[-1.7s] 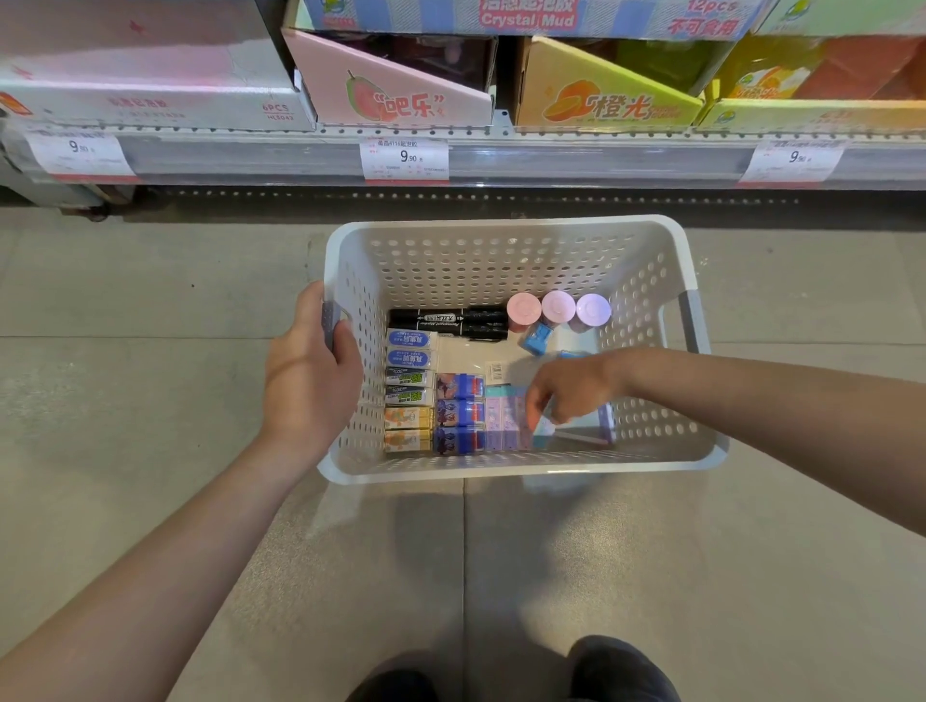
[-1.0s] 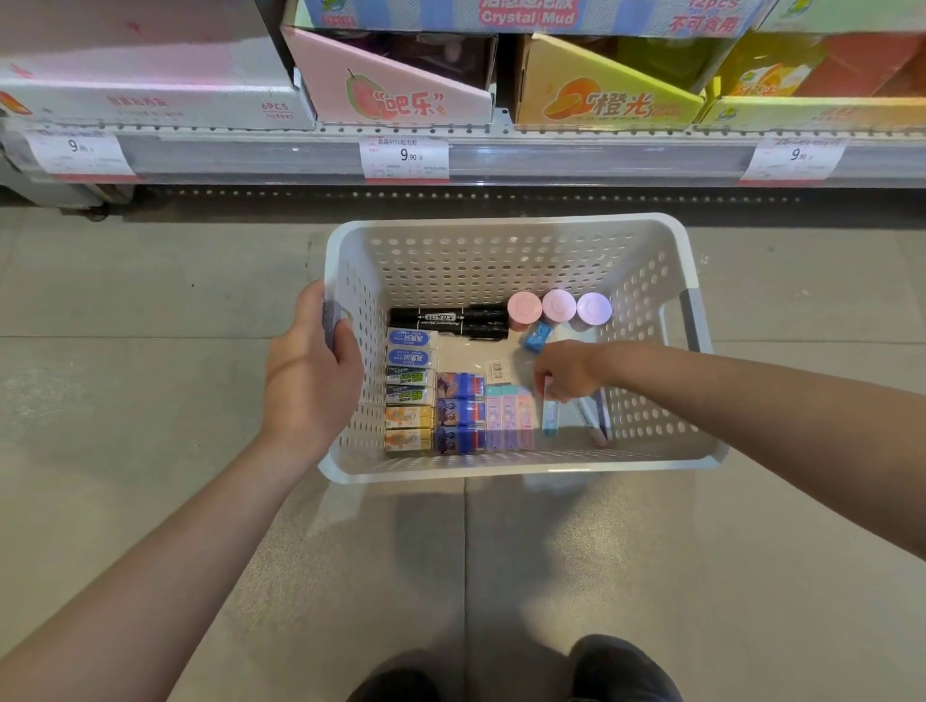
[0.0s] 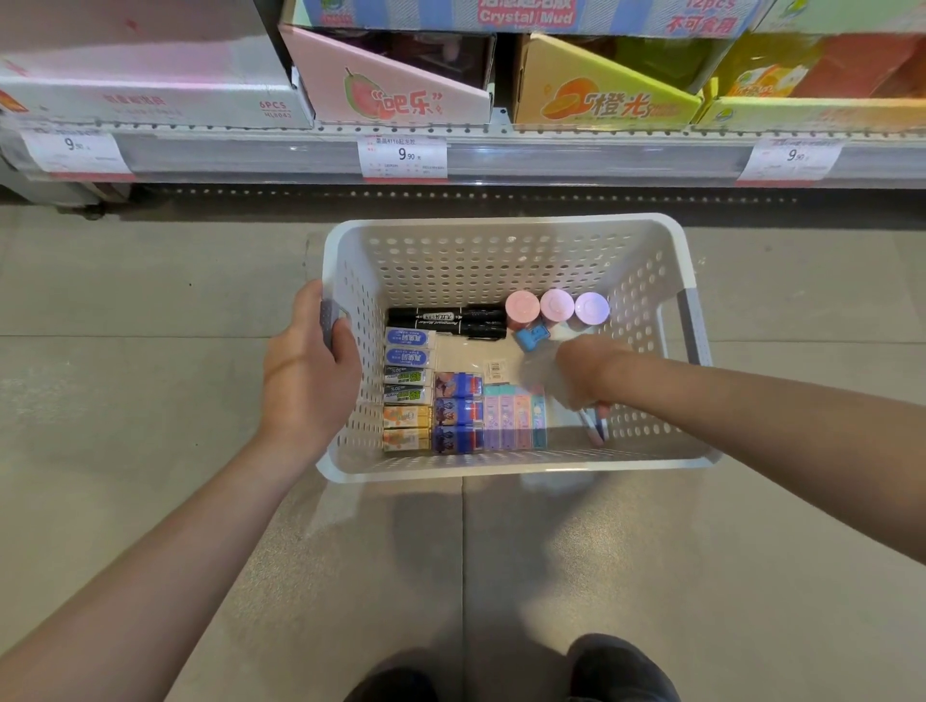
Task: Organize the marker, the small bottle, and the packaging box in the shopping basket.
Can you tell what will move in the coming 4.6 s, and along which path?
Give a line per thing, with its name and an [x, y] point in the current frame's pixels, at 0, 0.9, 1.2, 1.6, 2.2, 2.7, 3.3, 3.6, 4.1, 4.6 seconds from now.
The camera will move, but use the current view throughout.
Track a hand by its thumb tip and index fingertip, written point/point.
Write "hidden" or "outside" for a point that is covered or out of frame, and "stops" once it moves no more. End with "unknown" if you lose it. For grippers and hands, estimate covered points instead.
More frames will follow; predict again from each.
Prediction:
long teal packaging box with pink end: [590, 424] [537, 381] [555, 371] [562, 374] [554, 415] stops
long purple packaging box: [602, 420] [602, 420] [602, 420] [602, 420] [602, 420] [602, 420] [595, 420] [594, 419] [542, 400] [555, 378]
right hand: [577, 393]/[579, 392] [524, 377]/[526, 369] [521, 360]/[515, 379] [528, 350]/[526, 368] [562, 385]/[563, 374] [585, 380]/[589, 385] [581, 384]/[580, 378] [587, 395]/[582, 382] [552, 396]/[554, 395] [553, 362]/[566, 369]

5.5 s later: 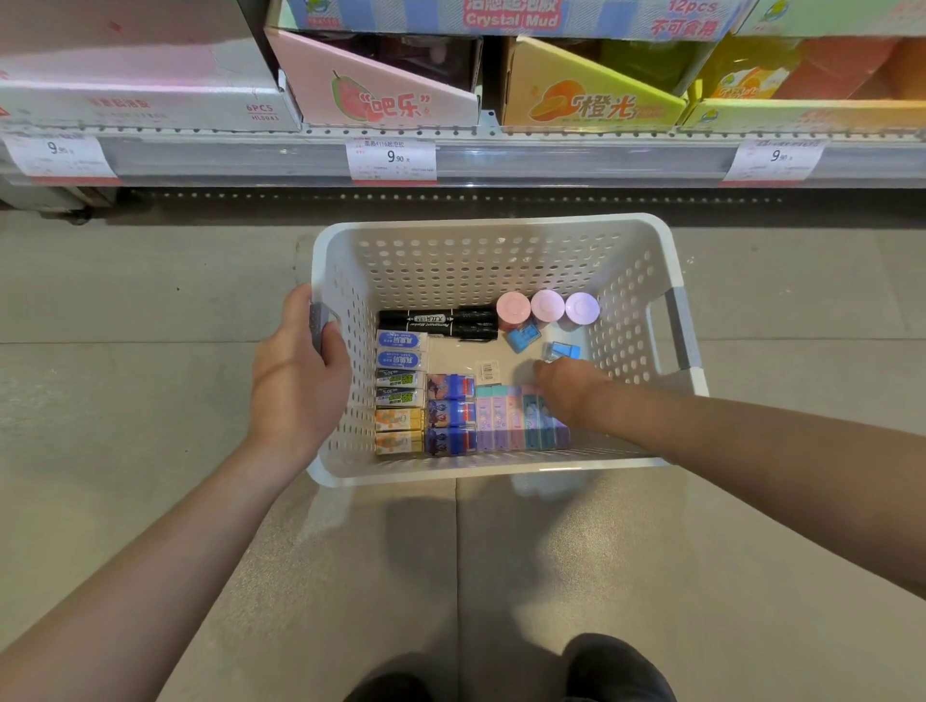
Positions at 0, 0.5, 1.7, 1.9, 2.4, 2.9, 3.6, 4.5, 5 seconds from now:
small blue pencil sharpener: [522, 336] hidden [497, 344] [465, 347] [453, 357] stops
small blue pencil sharpener: [564, 350] [564, 350] [564, 350] [564, 350] [564, 350] [537, 356] [498, 364] [470, 359] [477, 358]
left hand: [327, 321]/[327, 293] [330, 323]/[330, 294] [325, 322]/[315, 287] [329, 321]/[318, 288] [326, 321]/[313, 286] [329, 321]/[320, 290] [325, 322]/[316, 290] [327, 321]/[314, 286] [332, 327]/[340, 306]
right hand: [558, 386]/[544, 362] [542, 331]/[502, 318] [492, 354]/[484, 344] [464, 355]/[457, 321] [462, 368]/[452, 336] [561, 370]/[547, 345] [493, 373]/[483, 354] [476, 372]/[472, 344] [634, 362]/[614, 305]

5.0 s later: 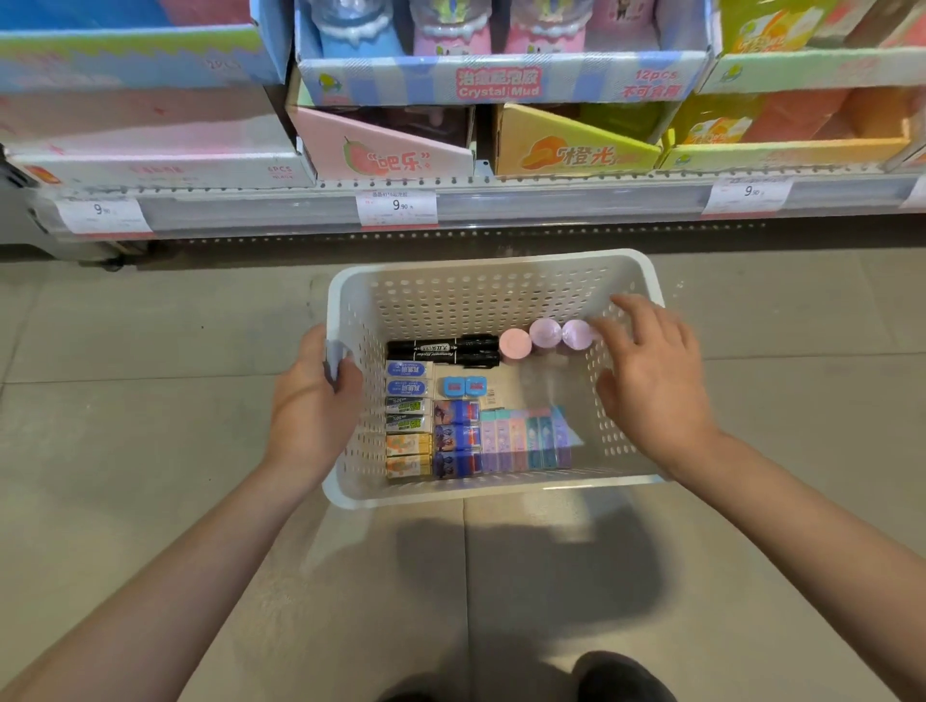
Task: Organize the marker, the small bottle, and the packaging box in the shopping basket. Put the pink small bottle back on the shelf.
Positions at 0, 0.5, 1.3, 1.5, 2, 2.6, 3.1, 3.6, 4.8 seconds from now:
left hand: [346, 361]/[353, 342] [346, 413]/[367, 368] unknown
right hand: [625, 385]/[604, 333] [670, 339]/[670, 262] unknown

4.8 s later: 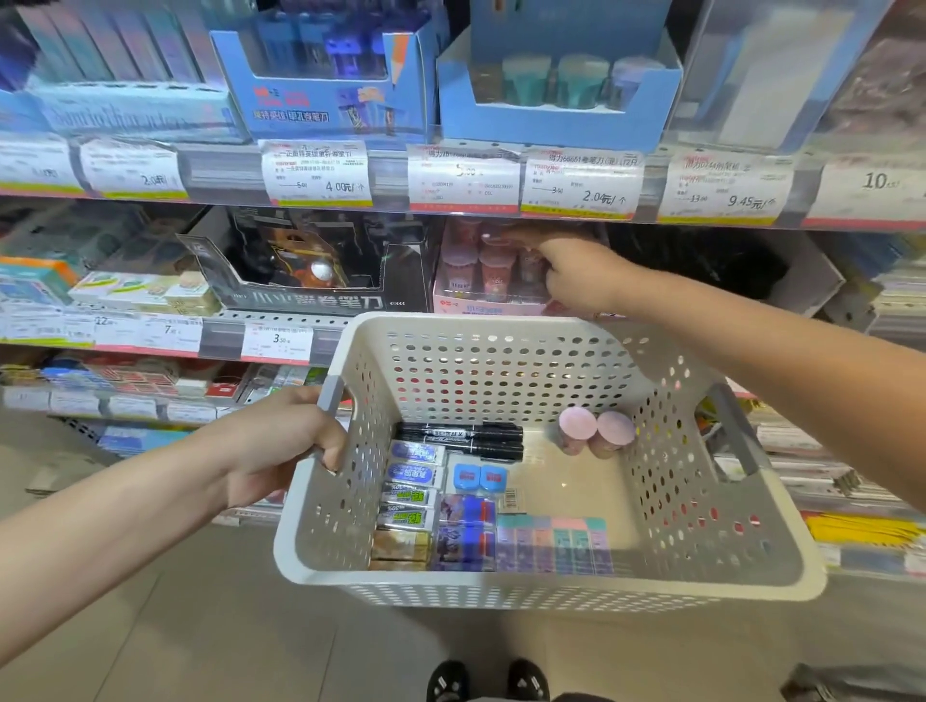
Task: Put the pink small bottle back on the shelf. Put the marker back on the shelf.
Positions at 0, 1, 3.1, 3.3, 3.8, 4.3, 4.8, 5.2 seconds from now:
white perforated shopping basket: [532, 460] [541, 453] [542, 451] [540, 450] [542, 450] [547, 451] [551, 449] [562, 448]
small pink bottle with lilac-pink lid: [532, 261] [567, 252] [567, 252] [567, 252] [567, 252] hidden hidden hidden
small pink bottle: [576, 428] [575, 432] [532, 272] stops
small purple bottle: [612, 433] hidden hidden [595, 426] [595, 271] [572, 274] stops
left hand: [330, 470]/[369, 433] [336, 458]/[379, 424] [333, 451]/[372, 416] [333, 455]/[377, 423] [344, 447]/[379, 414] [349, 447]/[386, 414] [349, 446]/[382, 410] [365, 444]/[396, 414]
right hand: [554, 271]/[501, 243] [576, 434]/[573, 420] [595, 424]/[593, 420] [581, 427]/[593, 411] [590, 271]/[600, 251] [580, 279]/[576, 268] [584, 282]/[561, 264] [535, 427]/[524, 421]

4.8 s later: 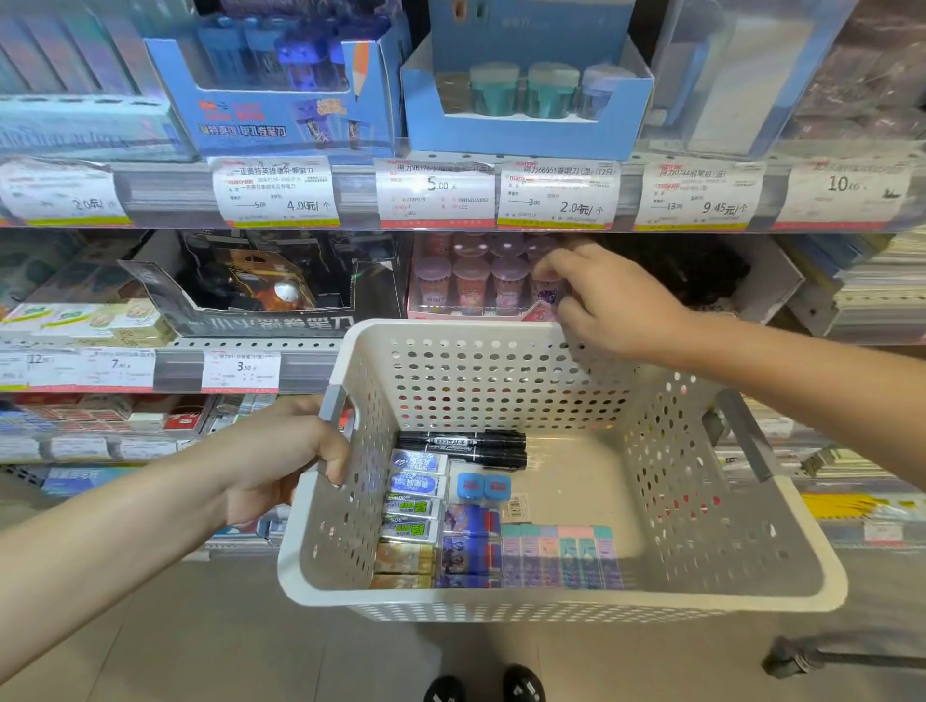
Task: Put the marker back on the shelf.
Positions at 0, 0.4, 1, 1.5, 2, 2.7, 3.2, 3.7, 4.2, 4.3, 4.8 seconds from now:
white perforated shopping basket: [544, 469] [556, 467] [561, 470] [560, 470] [556, 469] [554, 475] [548, 479] [548, 468] [561, 473] [566, 476] [572, 483]
bunch of black markers: [462, 447] [462, 447] [468, 442] [514, 447] [537, 448] [633, 311] hidden hidden hidden hidden hidden
left hand: [331, 485]/[364, 441] [348, 482]/[379, 444] [358, 483]/[389, 448] [354, 482]/[385, 449] [349, 485]/[383, 442] [352, 481]/[386, 440] [345, 494]/[375, 453] [340, 492]/[370, 447] [352, 503]/[382, 452] [356, 507]/[391, 452] [342, 529]/[381, 473]
right hand: [564, 293]/[538, 274] [522, 441]/[510, 435] [518, 451]/[519, 454] [563, 441]/[559, 441] [574, 449]/[570, 440] [666, 312]/[673, 309] [651, 270]/[662, 267] [625, 256]/[635, 246] [618, 257]/[622, 261] [632, 267]/[648, 298] [514, 500]/[499, 455]

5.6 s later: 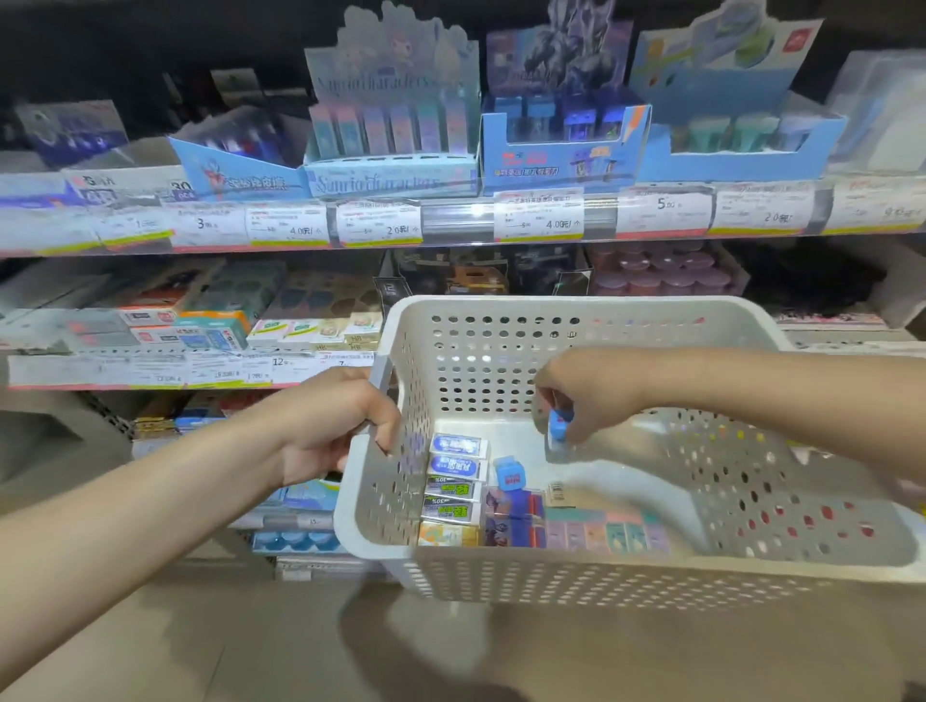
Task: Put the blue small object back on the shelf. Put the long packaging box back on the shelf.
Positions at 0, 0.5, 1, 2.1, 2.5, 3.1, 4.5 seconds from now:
white perforated shopping basket: [596, 449] [564, 363] [558, 336] [535, 337] [540, 343] [522, 349] [528, 359]
small blue pencil sharpener: [509, 473] [509, 473] [509, 473] [474, 378] [478, 387] [502, 183] [509, 118]
small blue pencil sharpener: [558, 427] [565, 88] [547, 117] [513, 107] [513, 107] hidden hidden
left hand: [382, 458]/[415, 414] [344, 359]/[397, 344] [333, 319]/[390, 310] [330, 312]/[387, 302] [333, 327]/[384, 306] [319, 337]/[371, 320] [310, 354]/[363, 337]
right hand: [562, 436]/[560, 416] [566, 94]/[551, 67] [541, 121]/[541, 99] [475, 395]/[454, 360] [474, 395]/[459, 372] [507, 184]/[489, 163] [545, 102]/[506, 94]

